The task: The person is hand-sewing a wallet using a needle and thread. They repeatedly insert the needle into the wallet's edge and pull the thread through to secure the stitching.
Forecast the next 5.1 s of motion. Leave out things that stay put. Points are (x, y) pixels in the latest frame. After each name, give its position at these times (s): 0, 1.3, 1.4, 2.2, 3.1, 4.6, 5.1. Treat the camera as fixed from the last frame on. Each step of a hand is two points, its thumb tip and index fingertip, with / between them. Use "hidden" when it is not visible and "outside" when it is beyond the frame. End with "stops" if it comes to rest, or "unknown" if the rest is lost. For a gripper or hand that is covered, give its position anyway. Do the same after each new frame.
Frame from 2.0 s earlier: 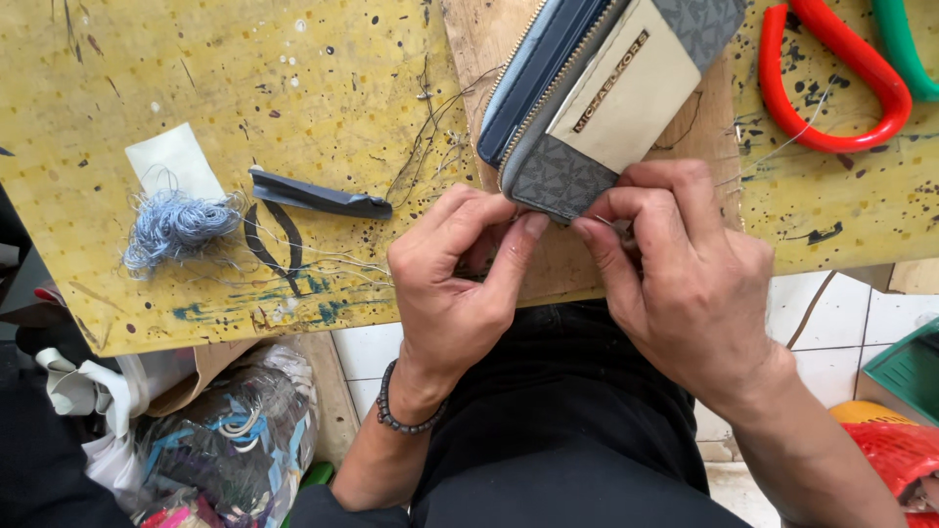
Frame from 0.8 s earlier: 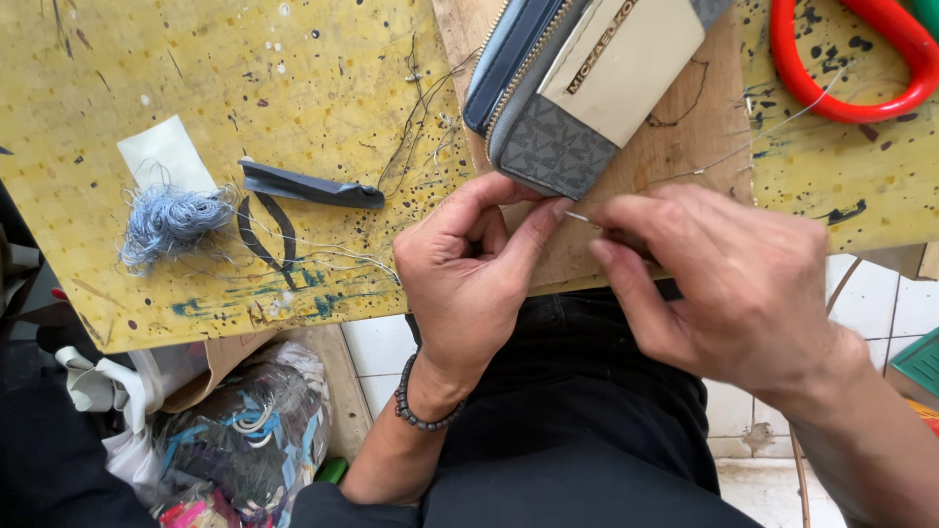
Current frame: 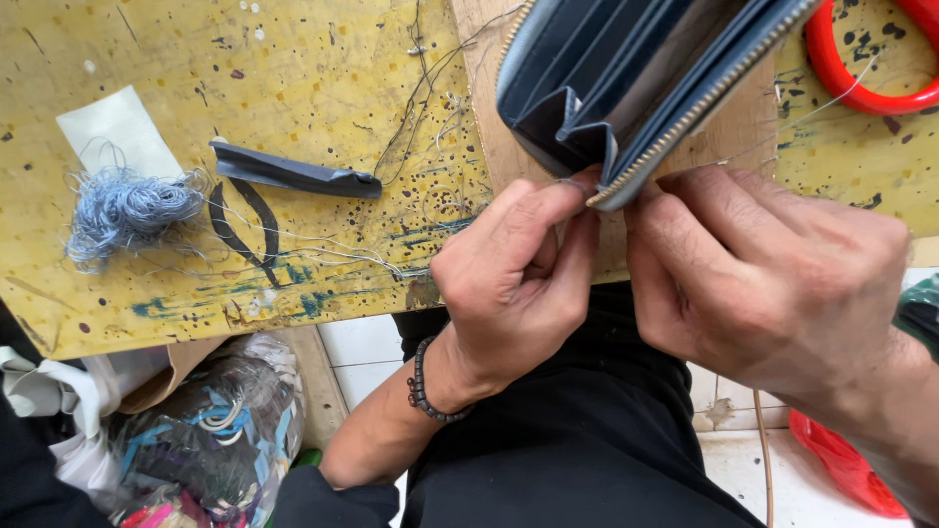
gray and cream zip wallet: (660, 66) (745, 105) (732, 92) (712, 73) (665, 66) (659, 72) (657, 61)
wooden-handled sewing awl: hidden hidden hidden hidden (711, 234) (756, 267) (770, 288)
left hand: (579, 194)/(596, 186) (580, 337)/(596, 328) (572, 269)/(588, 246) (581, 244)/(547, 253) (648, 224)/(597, 236) (611, 201)/(560, 252) (591, 195)/(564, 218)
right hand: (676, 188)/(671, 240) (722, 212)/(744, 230) (706, 212)/(720, 238) (656, 217)/(649, 233) (703, 220)/(707, 228) (733, 273)/(687, 248) (683, 250)/(624, 221)

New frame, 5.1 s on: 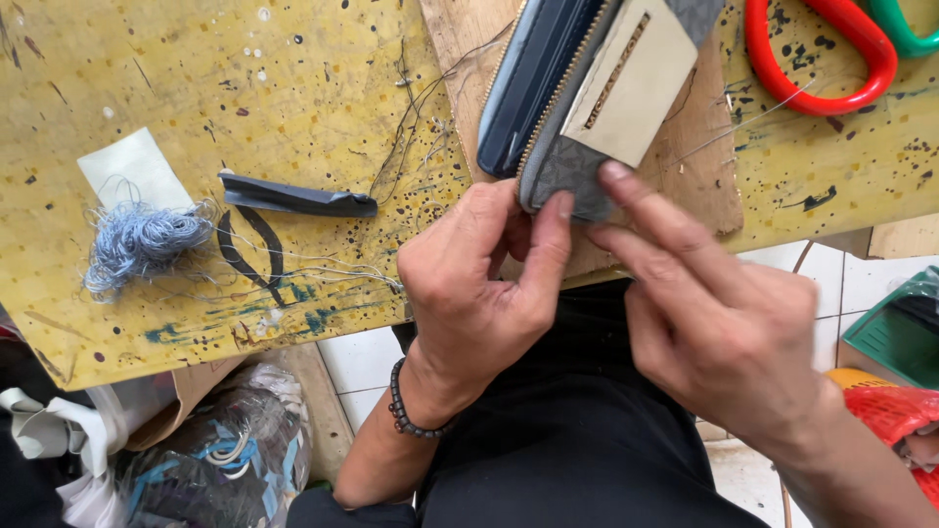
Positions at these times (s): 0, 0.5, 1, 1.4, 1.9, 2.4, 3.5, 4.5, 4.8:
gray and cream zip wallet: (605, 81) (614, 107) (606, 106) (602, 103) (603, 103) (605, 108) (596, 129) (559, 79) (555, 76)
wooden-handled sewing awl: (725, 275) (739, 294) (801, 290) (724, 252) (745, 311) (792, 246) (790, 249) (589, 229) (586, 217)
light blue sewing thread strand: (370, 274) (376, 271) (364, 274) (367, 271) (629, 275) (658, 233) (647, 250) (329, 269) (333, 269)
left hand: (557, 200)/(534, 222) (550, 208)/(496, 267) (541, 213)/(498, 262) (536, 208)/(501, 247) (552, 212)/(491, 267) (497, 251)/(460, 306) (495, 251)/(508, 275) (483, 203)/(483, 190) (485, 205)/(488, 195)
right hand: (649, 247)/(593, 223) (725, 327)/(651, 220) (757, 303)/(703, 231) (660, 212)/(659, 193) (714, 334)/(721, 360) (769, 255)/(755, 272) (717, 251)/(718, 261) (560, 223)/(566, 215) (554, 214)/(560, 201)

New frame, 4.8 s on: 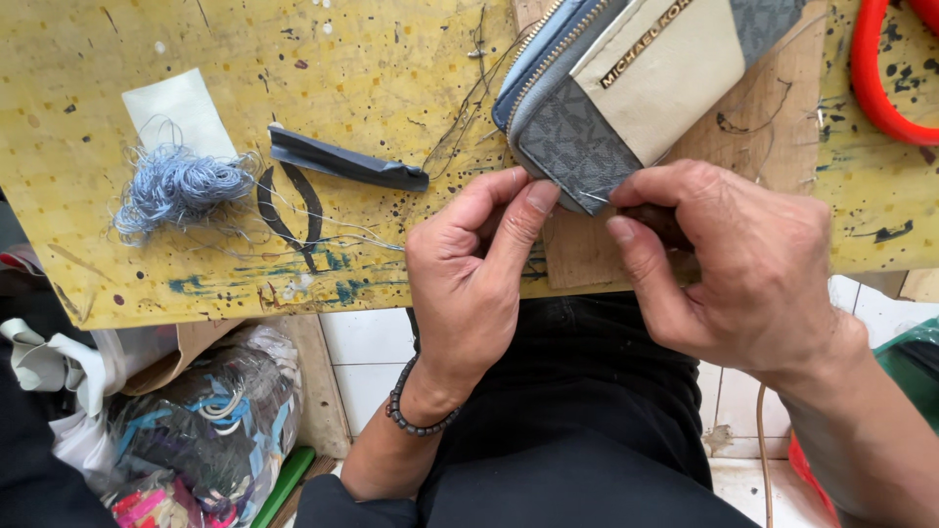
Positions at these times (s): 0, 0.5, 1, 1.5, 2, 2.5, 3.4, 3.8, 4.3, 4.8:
gray and cream zip wallet: (646, 66) (648, 75) (653, 73) (652, 72) (657, 78) (673, 52) (676, 48) outside outside (748, 53)
wooden-handled sewing awl: (650, 220) (672, 220) (668, 290) (641, 258) (764, 243) (631, 223) (710, 259) (851, 202) (795, 139) (863, 306)
light blue sewing thread strand: (379, 242) (381, 243) (385, 243) (388, 245) (387, 248) (389, 249) (372, 248) (724, 180) (335, 226) (341, 224)
left hand: (546, 195)/(548, 184) (556, 198)/(552, 187) (562, 202)/(557, 197) (571, 207)/(568, 211) (568, 206)/(567, 201) (574, 203)/(568, 207) (592, 197)/(600, 202) (617, 152)/(641, 161) (614, 171)/(591, 166) (678, 252)/(660, 237)
right hand: (616, 213)/(625, 200) (630, 214)/(640, 196) (596, 270)/(624, 284) (595, 206)/(613, 203) (687, 195)/(697, 211) (603, 198)/(623, 197) (629, 208)/(648, 191) (768, 166)/(737, 196) (718, 113)/(707, 138) (723, 235)/(746, 206)

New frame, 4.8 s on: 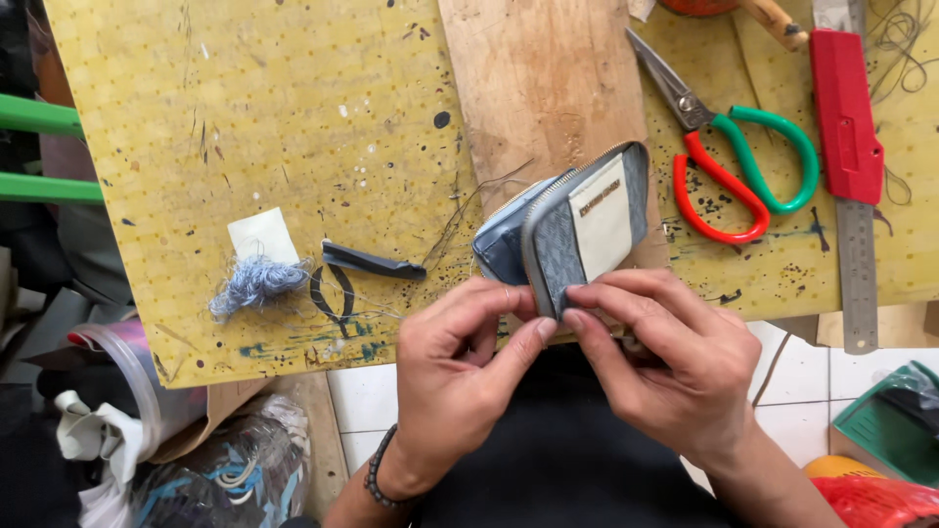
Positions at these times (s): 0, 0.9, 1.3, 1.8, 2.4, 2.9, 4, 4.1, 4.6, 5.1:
gray and cream zip wallet: (569, 227) (592, 210) (593, 212) (586, 220) (600, 212) (605, 207) (606, 192) (602, 209) (600, 189) (606, 163)
wooden-handled sewing awl: (637, 346) (680, 300) (622, 295) (629, 317) (638, 343) (654, 328) (635, 297) (714, 237) (626, 296) (625, 267)
light blue sewing thread strand: (379, 314) (418, 295) (432, 286) (533, 308) (537, 295) (546, 299) (550, 277) (554, 295) (415, 276) (416, 290)
left hand: (550, 322)/(540, 314) (565, 302)/(549, 283) (543, 301)/(551, 284) (513, 318)/(525, 322) (575, 305)/(562, 305) (578, 312)/(568, 307) (578, 289)/(573, 292) (571, 297)/(567, 299) (545, 288)/(539, 276) (569, 267)/(552, 251)
right hand: (574, 312)/(579, 298) (642, 284)/(646, 305) (582, 272)/(589, 266) (576, 277)/(584, 272) (592, 332)/(600, 317) (620, 293)/(603, 278) (611, 249)/(613, 233) (644, 217)/(640, 212) (579, 258)/(583, 255) (575, 243)/(587, 236)

